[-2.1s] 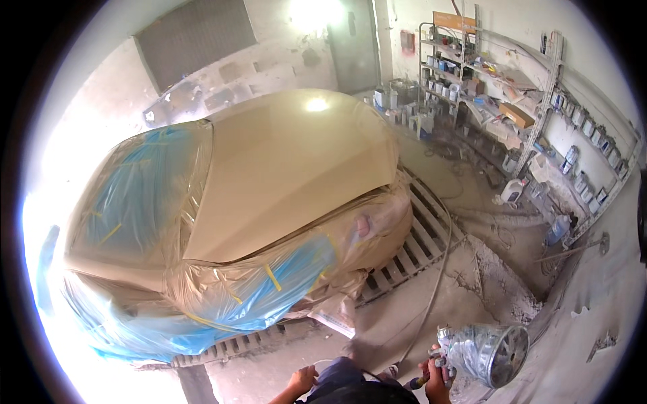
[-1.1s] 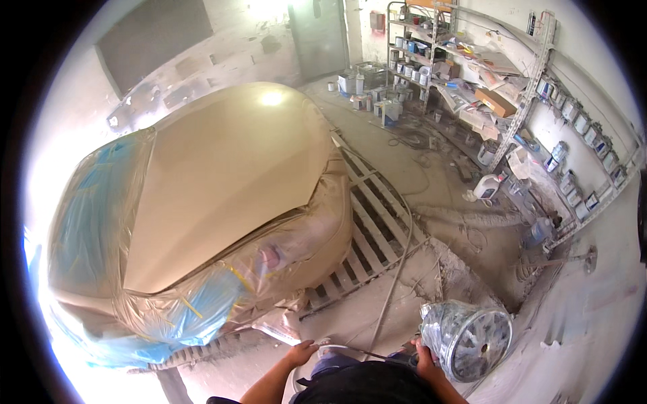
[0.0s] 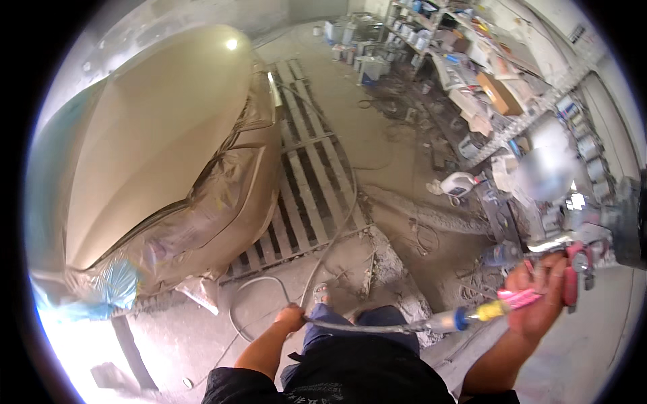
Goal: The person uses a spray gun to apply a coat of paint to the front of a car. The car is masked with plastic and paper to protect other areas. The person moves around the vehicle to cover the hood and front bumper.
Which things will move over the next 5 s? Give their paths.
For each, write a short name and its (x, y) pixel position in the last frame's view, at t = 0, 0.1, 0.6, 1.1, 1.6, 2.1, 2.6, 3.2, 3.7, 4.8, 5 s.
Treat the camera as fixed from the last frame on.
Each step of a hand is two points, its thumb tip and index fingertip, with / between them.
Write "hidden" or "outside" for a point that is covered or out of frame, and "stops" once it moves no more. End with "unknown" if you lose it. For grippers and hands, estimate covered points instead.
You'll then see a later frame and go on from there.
spray gun with paint cup: (596, 242) (594, 212) (551, 117) (502, 64) (452, 40) (416, 46) (405, 26) (367, 24) (367, 47) (349, 29) (351, 29)
grey air hose: (339, 326) (327, 330) (375, 324) (373, 282) (365, 237) (365, 201) (365, 169) (363, 151) (369, 148) (354, 157) (356, 159)
left hand: (306, 322)/(303, 317) (292, 328)/(289, 323) (366, 386)/(362, 387) (387, 317)/(384, 326) (393, 275)/(391, 282) (404, 232)/(400, 240) (409, 190)/(405, 197) (383, 166)/(384, 171) (382, 163)/(383, 164) (374, 168)/(376, 174) (377, 168)/(380, 176)
right hand: (564, 263)/(548, 270) (579, 233)/(568, 237) (540, 131)/(539, 141) (489, 87)/(490, 93) (433, 65)/(434, 70) (405, 61)/(408, 66) (398, 42)/(401, 46) (365, 48)/(368, 53) (370, 72)/(373, 76) (349, 50)/(352, 53) (350, 46)/(353, 49)

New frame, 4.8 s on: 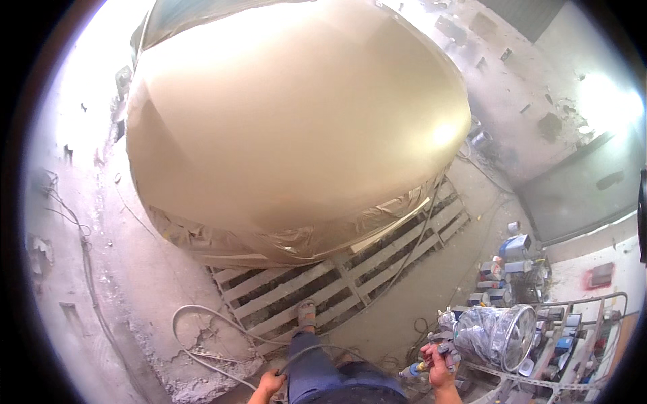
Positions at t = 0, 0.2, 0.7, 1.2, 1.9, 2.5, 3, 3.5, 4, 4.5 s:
spray gun with paint cup: (480, 337) (480, 341) (465, 338) (436, 326) (461, 327) (504, 307) (521, 282) (538, 254) (543, 231) (542, 215)
grey air hose: (303, 351) (302, 353) (319, 376) (318, 382) (326, 379) (364, 345) (397, 324) (429, 304) (429, 286) (448, 268)
left hand: (285, 377)/(282, 377) (288, 379)/(282, 380) (300, 391)/(302, 396) (304, 390)/(306, 397) (309, 393)/(306, 397) (351, 365)/(344, 363) (383, 354)/(377, 351) (426, 335)/(417, 336) (423, 316)/(412, 318) (440, 291)/(429, 294)
right hand: (434, 349)/(429, 354) (438, 352)/(434, 356) (438, 355)/(437, 352) (425, 353)/(424, 346) (445, 356)/(444, 351) (483, 332)/(482, 333) (504, 294)/(502, 294) (527, 272)/(527, 271) (534, 245)/(532, 245) (539, 217)/(536, 213)

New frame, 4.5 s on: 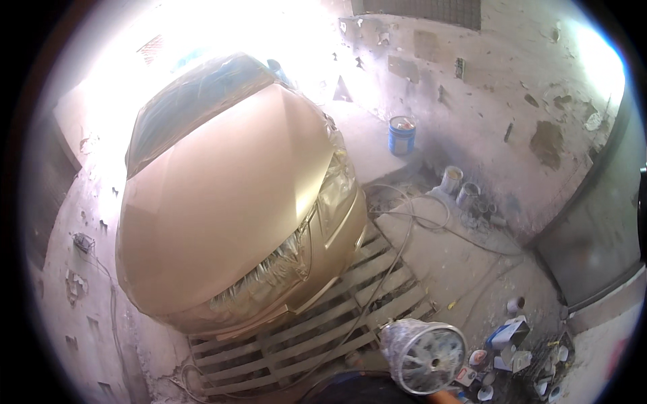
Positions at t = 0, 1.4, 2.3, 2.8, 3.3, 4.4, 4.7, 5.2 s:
spray gun with paint cup: (420, 353) (431, 309) (425, 315) (352, 351) (232, 374) (101, 355) (97, 358) (96, 353)
grey air hose: (329, 378) (343, 390) (351, 403) outside outside hidden hidden hidden
left hand: (295, 397)/(290, 395) outside outside outside outside unknown
right hand: (400, 360)/(401, 351) (426, 329)/(418, 318) (420, 333)/(413, 329) (348, 379)/(347, 376) outside/(238, 403) (122, 384)/(122, 380) (117, 383)/(118, 380) (110, 375)/(111, 374)

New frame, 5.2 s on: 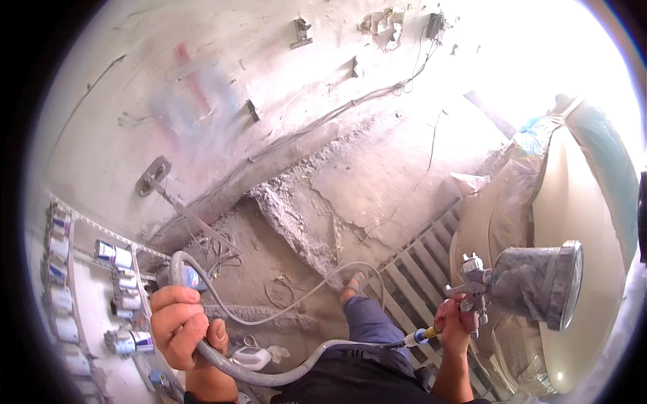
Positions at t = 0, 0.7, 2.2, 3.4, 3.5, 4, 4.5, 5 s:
spray gun with paint cup: (518, 287) (527, 200) (429, 179) (416, 166) (418, 172) (425, 171) (439, 159) (447, 139)
grey air hose: (248, 377) (337, 107) (413, 107) (428, 105) (426, 103) (418, 101) (416, 97) (411, 97)
left hand: (222, 330)/(202, 320) (331, 73)/(333, 69) (441, 98)/(444, 98) (450, 100)/(454, 100) (449, 97)/(453, 96) (436, 95)/(440, 95) (432, 87)/(435, 87) (425, 81)/(426, 80)
right hand: (452, 302)/(452, 300) (474, 187)/(475, 189) (425, 165)/(421, 167) (427, 153)/(428, 160) (428, 155)/(429, 166) (430, 154)/(430, 159) (443, 145)/(445, 148) (451, 134)/(452, 137)

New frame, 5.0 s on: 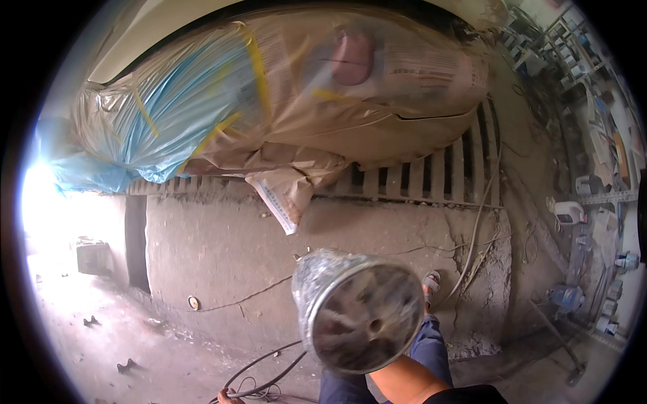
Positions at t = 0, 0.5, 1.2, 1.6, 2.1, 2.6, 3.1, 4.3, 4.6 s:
spray gun with paint cup: (354, 308) (489, 260) (464, 211) (552, 187) (508, 184) (559, 93) (546, 146) (508, 213) (391, 277)
grey air hose: (271, 382) (288, 372) (304, 381) (310, 374) (350, 369) (422, 331) (399, 340) (392, 334) (293, 340)
left hand: (230, 390)/(226, 390) (239, 376)/(235, 376) (246, 392)/(239, 384) (257, 366)/(255, 365) (282, 371)/(280, 366) (390, 350)/(384, 349) (374, 364)/(362, 365) (370, 356)/(360, 356) (334, 347)/(328, 347)
right hand: (334, 311)/(331, 304) (431, 274)/(435, 263) (400, 259)/(398, 262) (515, 217)/(508, 217) (484, 238)/(474, 235) (548, 126)/(544, 134) (520, 174)/(517, 183) (474, 226)/(475, 229) (391, 264)/(394, 265)

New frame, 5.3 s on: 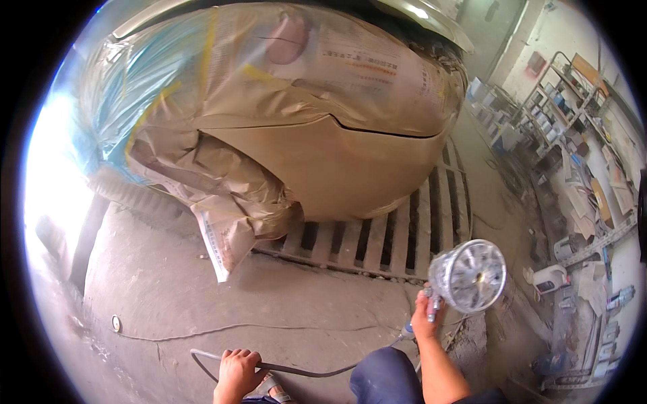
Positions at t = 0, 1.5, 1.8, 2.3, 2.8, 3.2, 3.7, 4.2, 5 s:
spray gun with paint cup: (463, 278) (417, 283) (360, 284) (396, 277) (301, 283) (438, 260) (353, 257) (458, 245) (465, 215)
grey air hose: (293, 371) (285, 370) (287, 371) (286, 371) (273, 377) (262, 378) (220, 390) (254, 362) (280, 358)
left hand: (266, 373)/(256, 365) (257, 374)/(244, 368) (258, 375)/(245, 369) (259, 377)/(247, 371) (243, 387)/(231, 383) (227, 386)/(215, 380) (173, 403)/(166, 402) (214, 378)/(204, 376) (241, 377)/(238, 382)
right hand: (420, 295)/(421, 295) (392, 302)/(393, 293) (365, 300)/(367, 289) (389, 300)/(395, 291) (333, 298)/(336, 286) (404, 291)/(404, 290) (334, 289)/(332, 294) (430, 260)/(425, 264) (442, 230)/(438, 234)

